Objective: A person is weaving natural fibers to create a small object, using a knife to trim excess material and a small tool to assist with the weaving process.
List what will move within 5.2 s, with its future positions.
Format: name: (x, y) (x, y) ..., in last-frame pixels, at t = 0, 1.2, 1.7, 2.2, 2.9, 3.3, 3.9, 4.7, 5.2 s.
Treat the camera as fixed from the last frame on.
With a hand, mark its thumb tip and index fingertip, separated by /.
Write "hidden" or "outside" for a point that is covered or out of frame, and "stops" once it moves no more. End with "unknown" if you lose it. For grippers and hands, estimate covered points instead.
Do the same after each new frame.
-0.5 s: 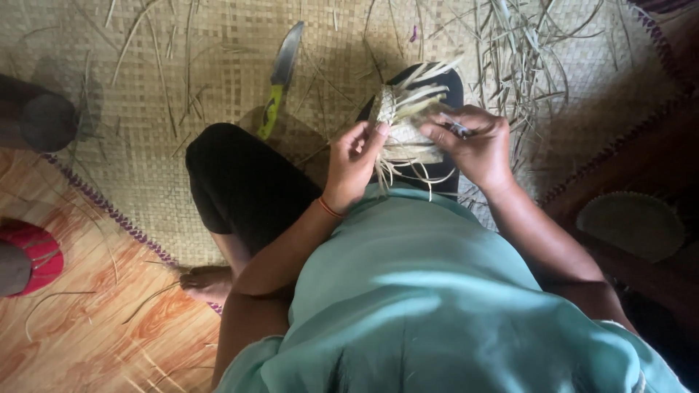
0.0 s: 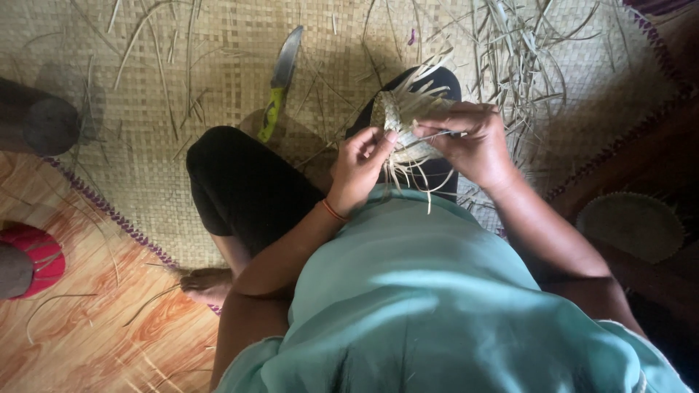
small woven fiber basket: (405, 127) (408, 136) (400, 134) (410, 128) (415, 127) (415, 135) (409, 139) stops
thin metal weaving tool: (439, 134) hidden hidden (451, 128) (465, 87) (455, 131) (420, 150) (423, 136) hidden
left hand: (394, 135)/(392, 148) (408, 113)/(421, 104) (357, 61)/(352, 56) (409, 142)/(406, 120) (392, 127)/(397, 115) (391, 128)/(397, 99) (390, 125)/(396, 93) (385, 131)/(402, 133) (392, 160)/(406, 174)
right hand: (413, 130)/(411, 125) (411, 143)/(416, 141) (419, 146)/(417, 140) (421, 130)/(427, 132) (478, 107)/(472, 89) (484, 142)/(474, 126) (450, 164)/(428, 149) (451, 144)/(433, 139) (450, 149)/(433, 141)

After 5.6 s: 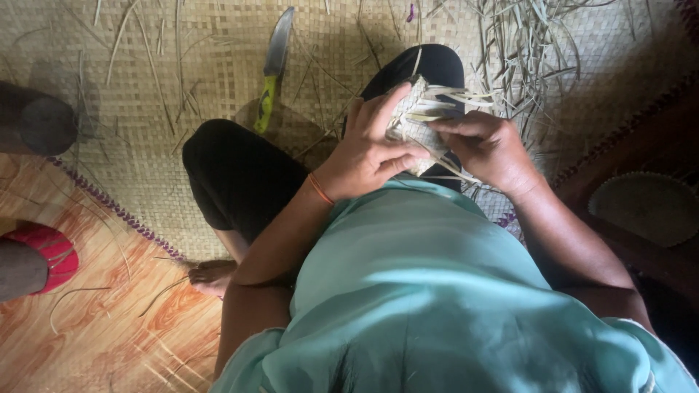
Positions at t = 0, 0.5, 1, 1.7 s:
left hand: (416, 160)/(427, 160) (388, 123)/(411, 101) (391, 130)/(382, 76) (386, 129)/(375, 74)
right hand: (450, 133)/(433, 125) (442, 137)/(425, 128) (446, 148)/(427, 140) (451, 147)/(428, 137)

